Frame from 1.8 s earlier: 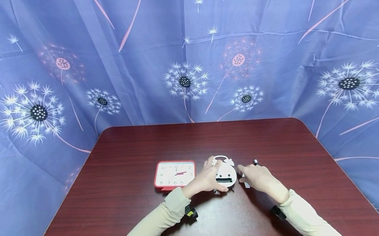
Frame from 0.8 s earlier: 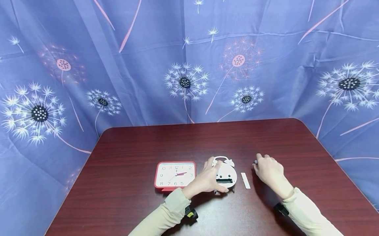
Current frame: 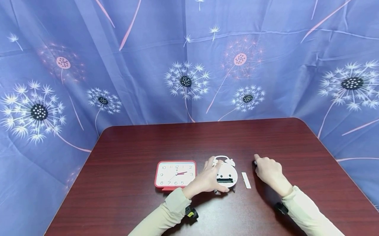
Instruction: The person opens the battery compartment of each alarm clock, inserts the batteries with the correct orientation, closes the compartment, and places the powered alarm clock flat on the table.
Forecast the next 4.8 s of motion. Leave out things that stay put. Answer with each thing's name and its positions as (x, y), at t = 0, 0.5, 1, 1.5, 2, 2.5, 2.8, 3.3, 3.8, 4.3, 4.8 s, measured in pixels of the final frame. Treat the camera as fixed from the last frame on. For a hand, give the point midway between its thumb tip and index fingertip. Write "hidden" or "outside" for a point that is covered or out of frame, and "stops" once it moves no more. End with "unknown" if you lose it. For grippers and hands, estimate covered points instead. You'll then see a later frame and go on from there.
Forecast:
black AA battery: (255, 164) (249, 162) (234, 171) (229, 178) (225, 180) stops
right hand: (259, 164) (249, 162) (231, 171) (230, 180) (229, 180) (231, 182) (230, 183) (230, 183) (232, 181) (233, 179) (234, 177)

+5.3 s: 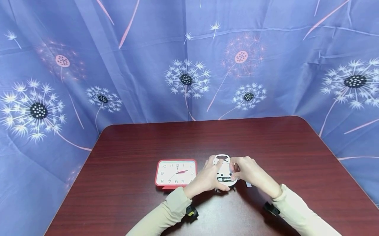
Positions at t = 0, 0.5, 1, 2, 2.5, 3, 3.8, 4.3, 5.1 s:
white battery cover: (248, 184) (248, 184) (248, 184) (248, 184) (248, 184) (248, 184) (248, 184) (249, 180) (240, 163)
right hand: (235, 175) (234, 175) (235, 176) (234, 174) (235, 175) (235, 176) (244, 174) (247, 179) (244, 166)

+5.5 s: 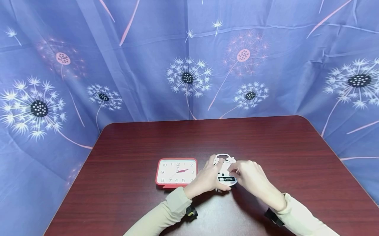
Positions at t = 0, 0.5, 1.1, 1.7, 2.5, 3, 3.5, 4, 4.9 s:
white battery cover: (233, 172) hidden hidden hidden hidden (227, 180) stops
right hand: (233, 173) (231, 183) (232, 183) (231, 182) (232, 182) (231, 179) (233, 179) (232, 175) (235, 176)

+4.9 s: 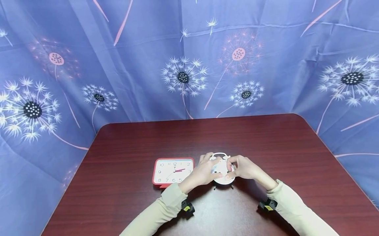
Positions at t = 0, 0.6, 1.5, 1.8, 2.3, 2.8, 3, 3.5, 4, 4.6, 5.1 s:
round black and white alarm clock: (223, 170) (223, 170) (223, 172) (223, 171) (223, 172) (223, 171) (224, 170) (225, 168) (225, 165) (225, 160) (227, 160)
white battery cover: (224, 178) (224, 177) (222, 180) (222, 179) (224, 179) (224, 178) (224, 177) (225, 175) (225, 172) (226, 166) (228, 166)
right hand: (231, 175) (231, 174) (231, 175) (228, 171) (226, 172) (226, 170) (227, 170) (228, 168) (230, 163) stops

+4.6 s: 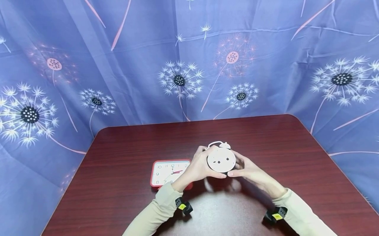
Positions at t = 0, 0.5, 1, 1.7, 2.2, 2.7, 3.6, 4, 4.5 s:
left hand: (225, 165) (227, 164) (229, 161) (228, 161) (223, 155) (224, 156) (225, 162) (223, 157) (222, 157)

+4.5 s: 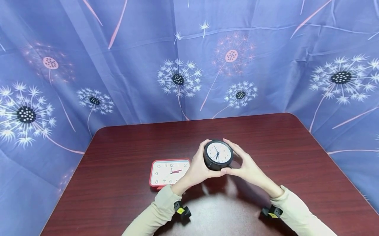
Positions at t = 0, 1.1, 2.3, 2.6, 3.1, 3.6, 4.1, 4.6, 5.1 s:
round black and white alarm clock: (219, 154) (220, 158) (221, 164) (221, 164) (221, 165) (220, 167) (221, 169) (221, 170) hidden
left hand: (221, 156) (222, 161) (221, 167) (220, 167) (219, 166) (219, 169) (219, 171) (219, 172) unknown
right hand: (224, 155) (226, 158) (224, 165) (223, 165) (222, 166) (222, 167) (223, 170) (223, 172) unknown

